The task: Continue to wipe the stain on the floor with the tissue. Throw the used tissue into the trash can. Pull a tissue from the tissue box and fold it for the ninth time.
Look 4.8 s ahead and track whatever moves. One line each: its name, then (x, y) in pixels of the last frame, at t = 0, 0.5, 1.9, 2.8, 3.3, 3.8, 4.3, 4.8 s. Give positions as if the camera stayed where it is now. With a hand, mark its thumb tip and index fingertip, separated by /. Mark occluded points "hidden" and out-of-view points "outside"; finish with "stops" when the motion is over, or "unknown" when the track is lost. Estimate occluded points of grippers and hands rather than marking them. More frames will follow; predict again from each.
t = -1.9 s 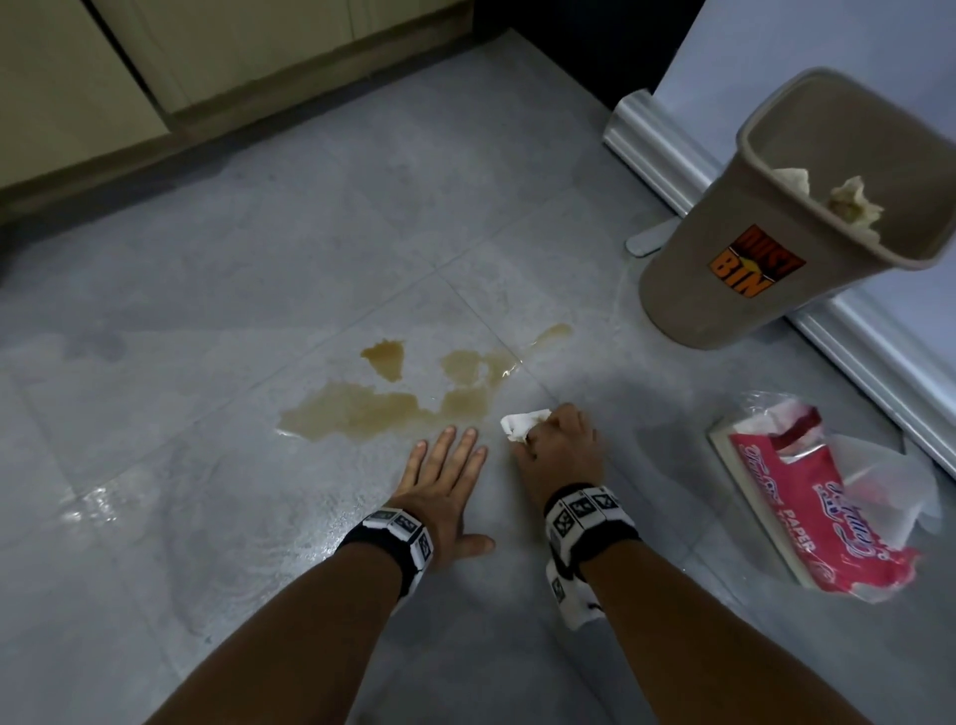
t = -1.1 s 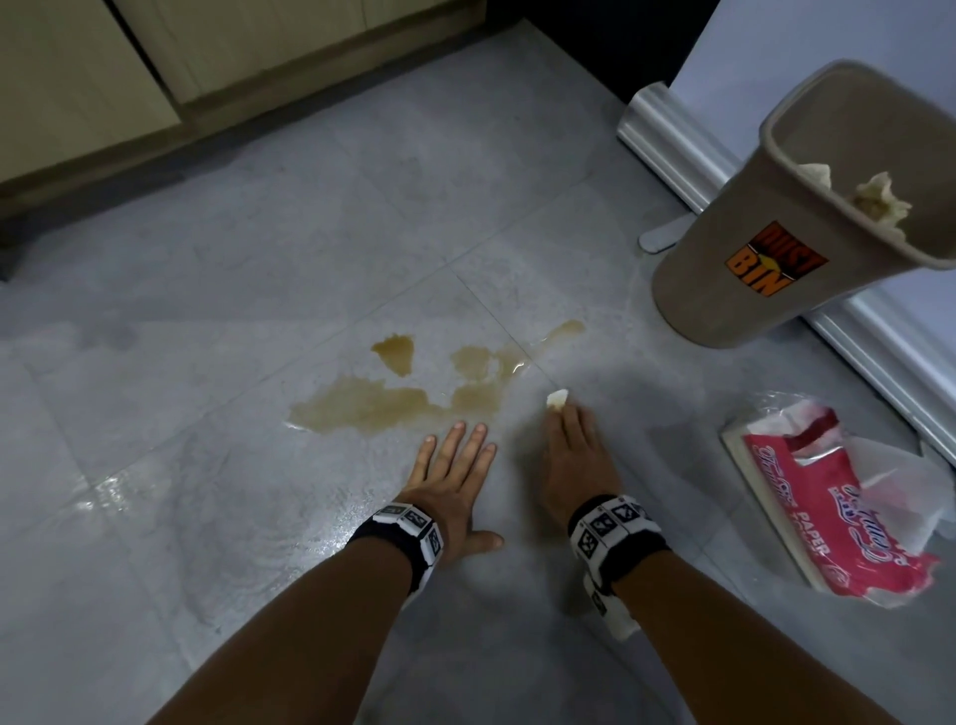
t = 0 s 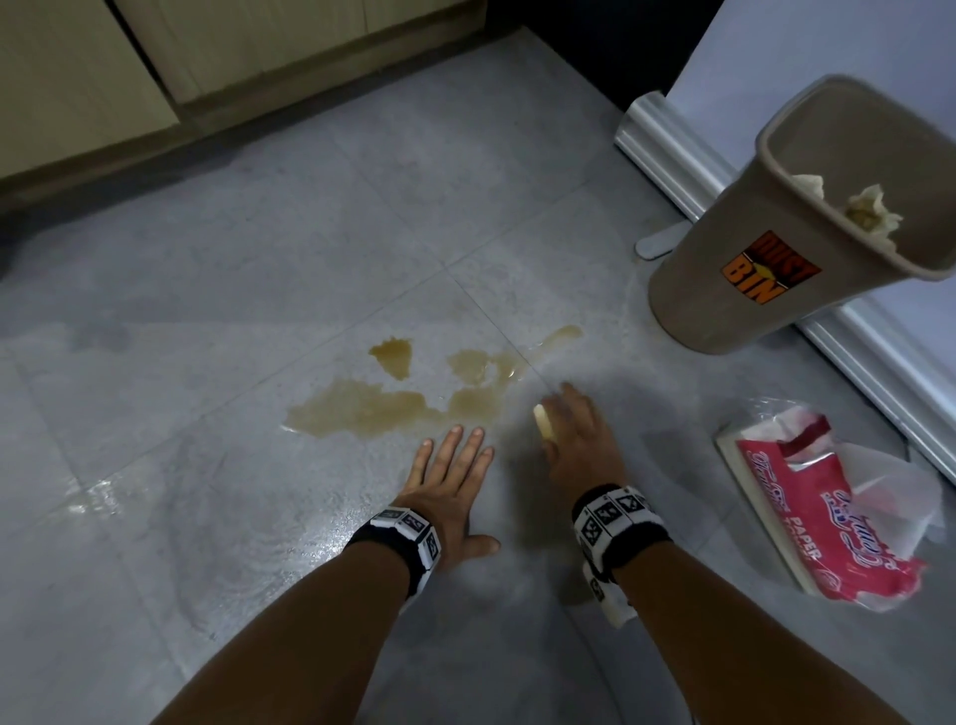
small crumpled stained tissue: (544, 422) (520, 432) (528, 402) (620, 368) (922, 201) hidden hidden hidden
white paper tissue: (890, 492) (890, 492) (890, 492) (890, 492) (890, 492) (890, 492) (890, 492) (867, 498)
left hand: (500, 541)/(487, 446) (500, 540)/(487, 445) (500, 541)/(487, 446) (541, 475)/(525, 431) (825, 239)/(848, 160) (785, 262)/(821, 175) (786, 465)/(785, 361) (805, 533)/(765, 432)
right hand: (547, 458)/(546, 417) (539, 487)/(527, 438) (539, 441)/(531, 393) (626, 380)/(619, 352) (930, 210)/(919, 202) (861, 210)/(863, 210) (860, 462)/(913, 447) (875, 517)/(865, 507)

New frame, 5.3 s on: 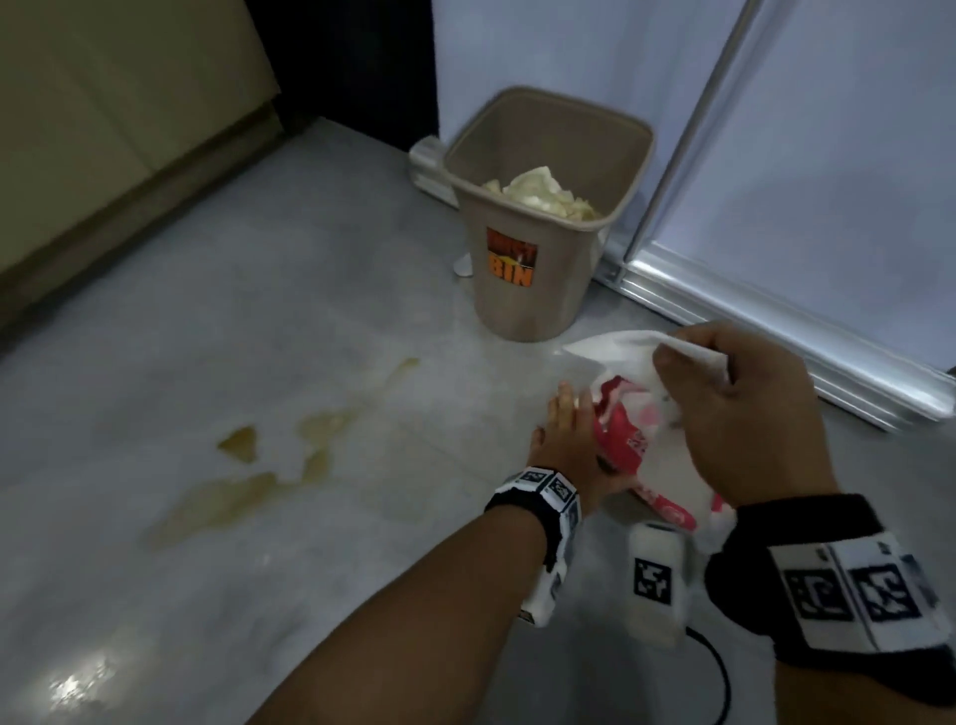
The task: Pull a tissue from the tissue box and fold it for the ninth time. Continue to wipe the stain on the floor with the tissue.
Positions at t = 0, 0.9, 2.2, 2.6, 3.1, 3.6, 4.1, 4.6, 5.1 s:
white paper tissue: (645, 366) (316, 474) (370, 520) (325, 532) (293, 545) (273, 539) (262, 502) (297, 475) (270, 480)
left hand: (639, 469)/(581, 389) (276, 459)/(256, 434) (233, 543)/(201, 539) (187, 593)/(62, 577) (185, 590)/(67, 576) (185, 593)/(62, 579) (187, 592)/(70, 576) stops
right hand: (660, 351)/(654, 362) (378, 472)/(387, 382) (341, 583)/(370, 505) (301, 569)/(334, 511) (275, 594)/(308, 525) (251, 582)/(289, 515) (258, 546)/(261, 488) (279, 521)/(307, 469) (252, 538)/(285, 509)

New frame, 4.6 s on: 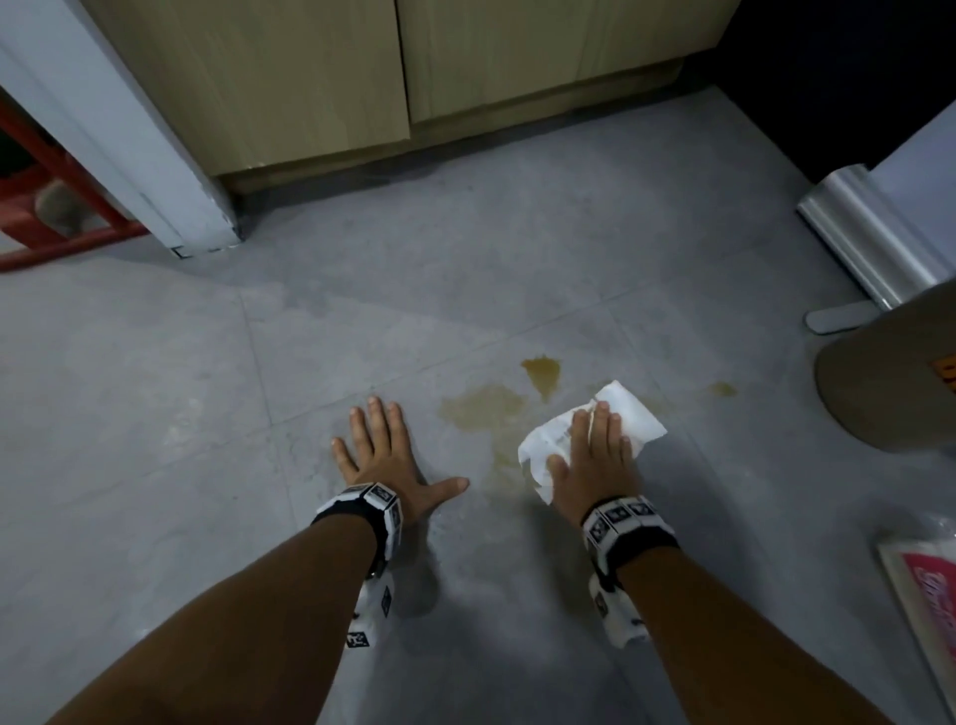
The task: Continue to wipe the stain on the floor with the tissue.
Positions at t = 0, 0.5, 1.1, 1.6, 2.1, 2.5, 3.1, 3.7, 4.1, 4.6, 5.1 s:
white paper tissue: (589, 433) (564, 423) (552, 412) (565, 405) (549, 439) (513, 460) (568, 479) (492, 430) (526, 469) (494, 450) (482, 396)
left hand: (472, 478)/(387, 403) (472, 480)/(387, 405) (472, 478)/(386, 402) (471, 478)/(386, 403) (470, 480)/(387, 404) (469, 478)/(388, 404) (431, 445)/(389, 404) (435, 438)/(393, 406) (432, 438)/(392, 403) (438, 434)/(393, 404) (427, 438)/(390, 404)
right hand: (552, 462)/(582, 427) (530, 463)/(546, 449) (565, 407)/(578, 401) (542, 440)/(553, 411) (527, 484)/(534, 454) (503, 521)/(498, 481) (550, 533)/(545, 497) (471, 484)/(470, 437) (514, 524)/(505, 493) (479, 515)/(473, 461) (460, 447)/(462, 401)

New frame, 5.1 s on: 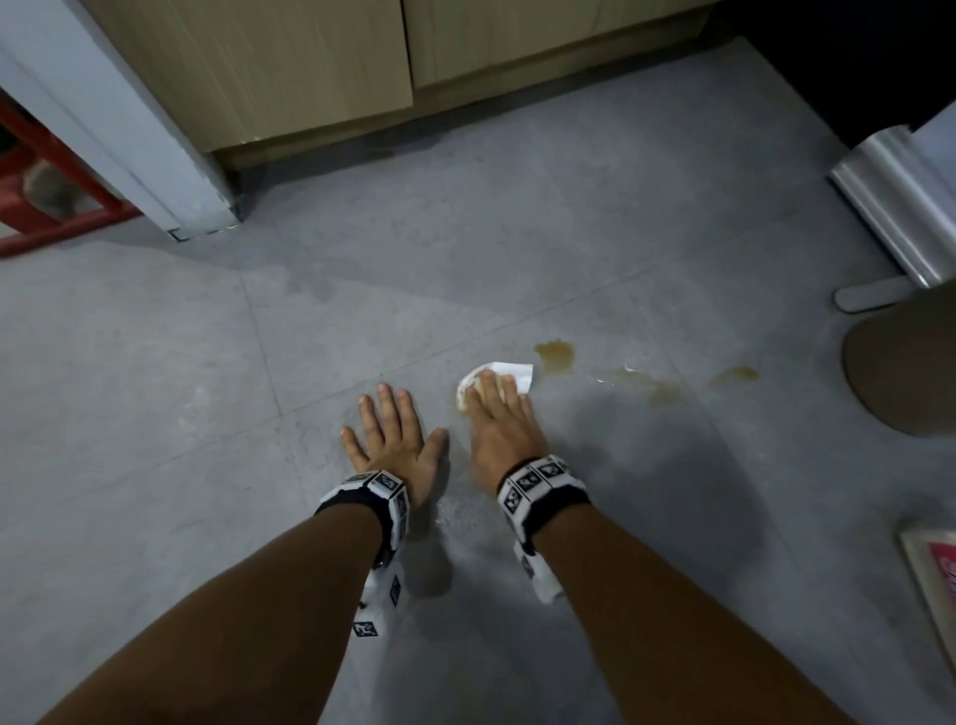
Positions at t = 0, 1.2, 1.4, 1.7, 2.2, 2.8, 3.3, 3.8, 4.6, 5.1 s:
white paper tissue: (494, 383) (485, 400) (530, 398) (527, 394) (499, 391) (490, 379) (474, 386) (460, 399) (528, 458) (578, 420)
left hand: (439, 426)/(400, 391) (436, 439)/(399, 392) (436, 440)/(398, 392) (437, 440)/(399, 393) (446, 427)/(404, 391) (446, 419)/(403, 392) (443, 423)/(402, 392) (443, 423)/(402, 391) (448, 438)/(401, 392) (545, 438)/(485, 360)
right hand: (473, 435)/(474, 388) (492, 400)/(485, 408) (553, 395)/(546, 390) (528, 426)/(534, 379) (503, 440)/(506, 387) (498, 421)/(501, 368) (473, 432)/(478, 379) (446, 444)/(459, 392) (531, 522)/(534, 457) (568, 457)/(586, 408)

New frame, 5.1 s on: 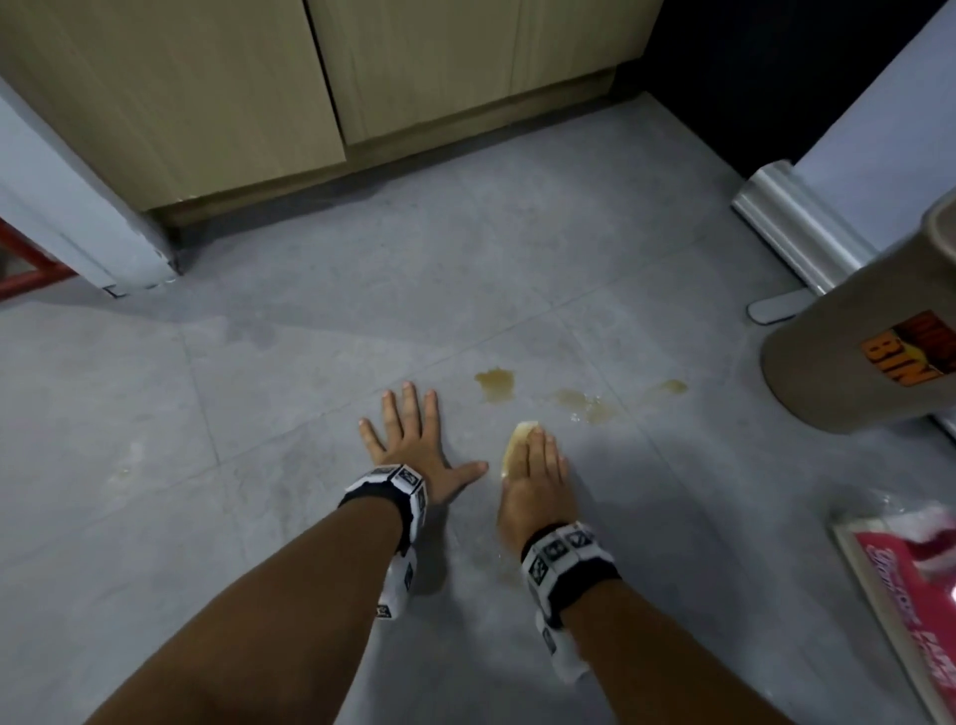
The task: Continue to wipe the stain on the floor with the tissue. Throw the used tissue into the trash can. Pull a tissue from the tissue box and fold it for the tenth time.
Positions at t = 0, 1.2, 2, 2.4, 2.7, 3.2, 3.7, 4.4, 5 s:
white paper tissue: (520, 444) (468, 357) (505, 424) (491, 445) (510, 446) outside outside stops
left hand: (489, 465)/(427, 393) (486, 463)/(427, 392) (490, 469)/(424, 390) (491, 484)/(425, 390) (492, 484)/(427, 388) (894, 307)/(907, 210) outside outside (948, 680)/(914, 535)
right hand: (511, 482)/(527, 432) (474, 398)/(468, 350) (517, 463)/(504, 423) (512, 490)/(490, 447) (526, 450)/(513, 445) outside outside outside outside

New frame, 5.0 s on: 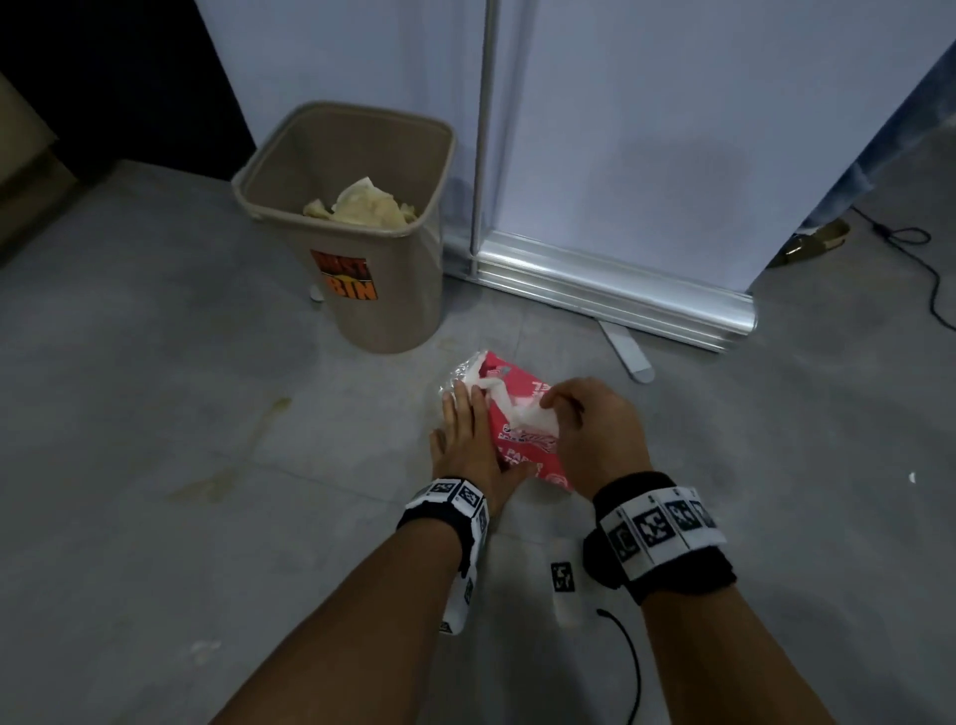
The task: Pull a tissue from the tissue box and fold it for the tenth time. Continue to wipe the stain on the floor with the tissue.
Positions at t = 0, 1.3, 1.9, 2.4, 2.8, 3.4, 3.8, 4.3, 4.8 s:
white paper tissue: (523, 410) (288, 491) (242, 601) (291, 584) (320, 561) (307, 603) (199, 683) (204, 694) (201, 632)
left hand: (540, 466)/(472, 388) (275, 499)/(246, 439) (219, 589)/(239, 585) (252, 588)/(255, 581) (266, 599)/(248, 567) (144, 609)/(83, 582) stops
right hand: (564, 395)/(546, 404) (327, 408)/(338, 400) (267, 540)/(289, 526) (320, 540)/(330, 479) (296, 623)/(325, 568) (281, 638)/(303, 577) outside/(177, 634) outside/(167, 652) (186, 666)/(169, 601)

